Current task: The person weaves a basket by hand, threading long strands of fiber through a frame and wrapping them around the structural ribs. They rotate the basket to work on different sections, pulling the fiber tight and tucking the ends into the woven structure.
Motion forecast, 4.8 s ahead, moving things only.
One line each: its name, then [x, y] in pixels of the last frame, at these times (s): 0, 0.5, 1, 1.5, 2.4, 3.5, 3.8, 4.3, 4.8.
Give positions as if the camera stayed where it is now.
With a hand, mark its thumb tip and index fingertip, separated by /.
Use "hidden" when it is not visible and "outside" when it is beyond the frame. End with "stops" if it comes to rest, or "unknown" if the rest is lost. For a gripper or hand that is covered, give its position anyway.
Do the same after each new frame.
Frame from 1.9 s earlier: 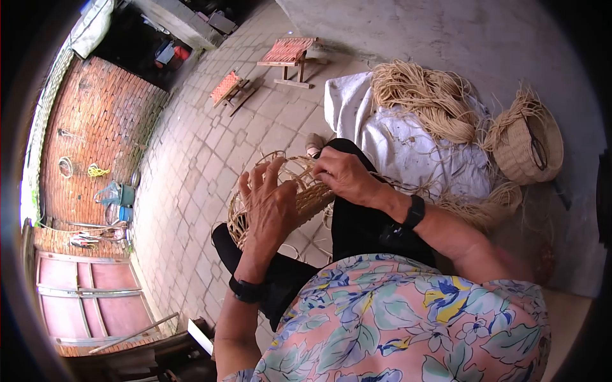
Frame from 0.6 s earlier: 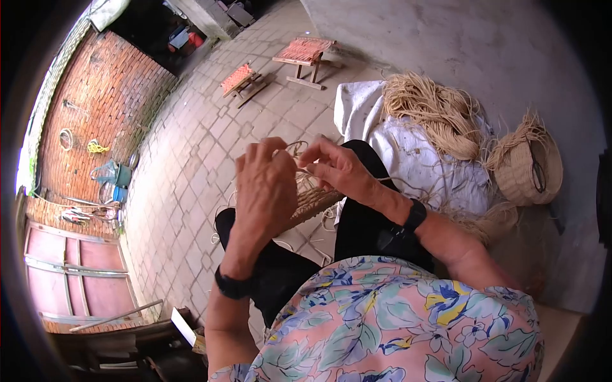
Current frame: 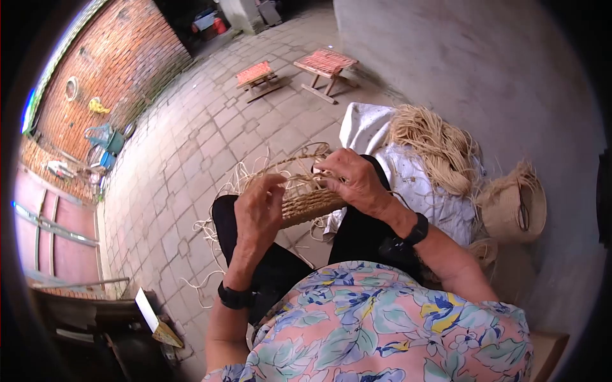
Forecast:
partly woven straw basket: [302, 194] [263, 203] [300, 190] [272, 182] [289, 196] [259, 212] [265, 205] [268, 212] [245, 211]
long twisted fiber strand: [395, 194] [357, 192] [339, 197] [378, 188] [304, 182] [331, 200] [270, 194] [337, 199] [260, 205]
left hand: [281, 188]/[282, 182] [302, 243]/[304, 240] [292, 202]/[294, 193] [311, 197]/[322, 166] [272, 200]/[270, 171] [240, 203]/[240, 188] [236, 199]/[241, 188] [263, 198]/[270, 168] [232, 215]/[229, 208]
right hand: [326, 177]/[323, 167] [276, 202]/[269, 198] [347, 184]/[344, 181] [322, 183]/[326, 184] [318, 183]/[316, 178] [261, 197]/[257, 190] [284, 193]/[281, 190] [274, 194]/[272, 191] [274, 211]/[279, 210]

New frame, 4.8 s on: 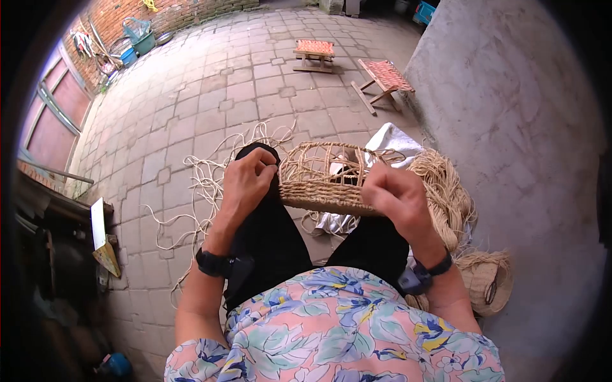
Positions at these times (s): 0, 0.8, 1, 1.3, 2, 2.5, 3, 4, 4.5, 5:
partly woven straw basket: [327, 181] [327, 200] [326, 197] [321, 196] [323, 200] [315, 190] [330, 186] [330, 191] [327, 196] [326, 198]
left hand: [273, 172]/[272, 164] [319, 184]/[317, 179] [318, 184]/[317, 178] [313, 179]/[312, 173] [312, 179]/[311, 177] [292, 176]/[294, 176] [297, 175]/[300, 176] [297, 173]/[300, 174] [297, 172]/[299, 174] [303, 173]/[304, 174]
right hand: [364, 198]/[367, 199] [322, 180]/[337, 177] [326, 173]/[336, 178] [321, 170]/[331, 172] [325, 181]/[329, 174] [307, 161]/[314, 155] [331, 152]/[332, 152] [311, 155]/[309, 160] [311, 171]/[312, 168] [314, 173]/[313, 172]

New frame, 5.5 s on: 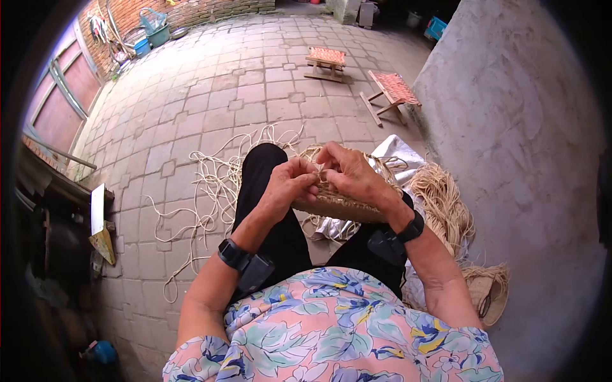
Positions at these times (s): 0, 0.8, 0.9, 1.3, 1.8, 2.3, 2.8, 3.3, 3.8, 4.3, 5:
left hand: [315, 173]/[316, 175] [313, 168]/[311, 171] [313, 171]/[312, 169] [313, 169]/[314, 170] [311, 176]/[309, 175] [317, 184]/[310, 179] [317, 176]/[314, 173] [320, 178]/[316, 175] [319, 177]/[315, 175] [319, 184]/[315, 182] [320, 185]/[317, 185]
right hand: [330, 173]/[323, 163] [320, 161]/[332, 164] [318, 160]/[330, 163] [326, 165]/[332, 162] [331, 173]/[333, 169] [331, 174]/[328, 173] [330, 174]/[330, 172] [332, 175]/[329, 172] [328, 176]/[331, 173] [333, 176]/[330, 175] [334, 183]/[333, 181]

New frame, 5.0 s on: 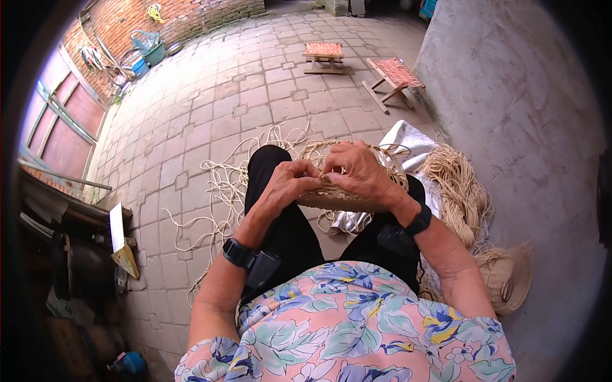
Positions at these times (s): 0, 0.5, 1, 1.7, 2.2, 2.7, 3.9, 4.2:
partly woven straw basket: [335, 193] [331, 196] [322, 188] [327, 193] [336, 183] [334, 178] [340, 177] [342, 179]
left hand: [319, 181]/[317, 182] [317, 178]/[313, 173] [310, 173]/[306, 171] [312, 178]/[310, 177] [314, 177]/[315, 178] [317, 173]/[315, 170] [325, 191]/[325, 175] [325, 178]/[330, 168]
right hand: [332, 177]/[331, 176] [327, 177]/[333, 175] [325, 177]/[330, 173] [329, 175]/[321, 161] [345, 158]/[340, 145] [351, 176]/[350, 172] [361, 166]/[361, 163] [365, 187]/[364, 182]

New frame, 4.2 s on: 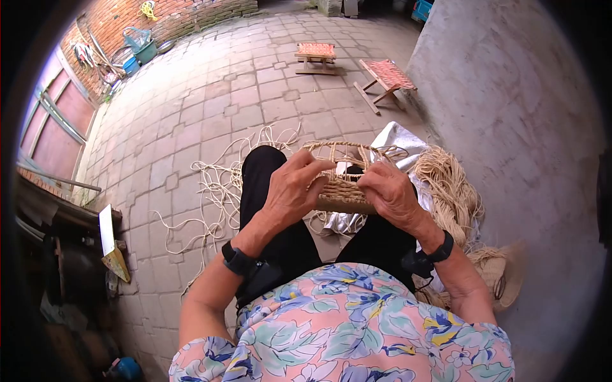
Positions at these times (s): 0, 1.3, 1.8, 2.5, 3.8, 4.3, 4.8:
partly woven straw basket: [342, 181] [332, 180] [362, 182] [352, 182] [359, 171] [364, 183] [358, 182]
long twisted fiber strand: [348, 176] [352, 177] [384, 173] [366, 175] [380, 183] [399, 192] [418, 195]
left hand: [325, 181]/[330, 170] [290, 182]/[296, 172] [346, 182]/[348, 177] [334, 190]/[332, 184] [361, 187]/[368, 181] [322, 176]/[322, 168] [314, 173]/[314, 167]
right hand: [364, 190]/[364, 185] [369, 188]/[372, 184] [395, 180]/[396, 171] [377, 201]/[380, 198] [384, 198]/[389, 193] [415, 197]/[415, 191] [446, 203]/[447, 209]

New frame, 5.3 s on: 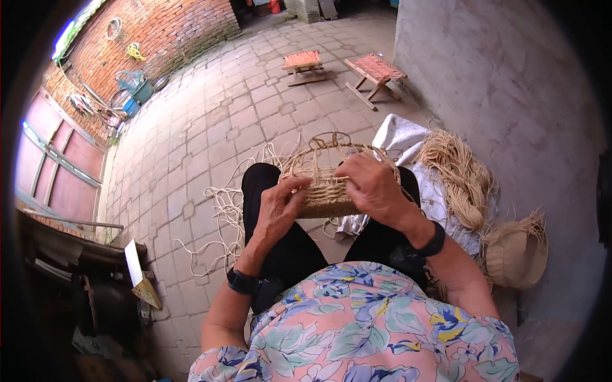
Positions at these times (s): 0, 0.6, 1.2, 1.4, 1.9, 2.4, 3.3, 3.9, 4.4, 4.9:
partly woven straw basket: [330, 184] [325, 185] [353, 183] [363, 182] [362, 182] [326, 183] [353, 185] [352, 191] [350, 197] [331, 179]
long twisted fiber strand: [335, 179] [322, 184] [360, 172] [382, 177] [427, 168] [419, 181] [413, 146] [404, 164] [388, 169] [332, 142]
left hand: [303, 192]/[307, 182] [307, 200]/[311, 187] [337, 178]/[344, 168] [347, 180]/[359, 172] [348, 170]/[349, 156] [279, 200]/[282, 187] [344, 177]/[343, 174] [349, 165]/[347, 158] [351, 174]/[350, 169] [280, 144]/[276, 150]
right hand: [350, 181]/[342, 174] [350, 182]/[342, 180] [389, 180]/[380, 178] [408, 186]/[402, 185] [425, 172]/[403, 164] [378, 168]/[366, 176] [378, 155]/[373, 152] [358, 168]/[355, 162] [363, 176]/[352, 156] [365, 177]/[363, 171]

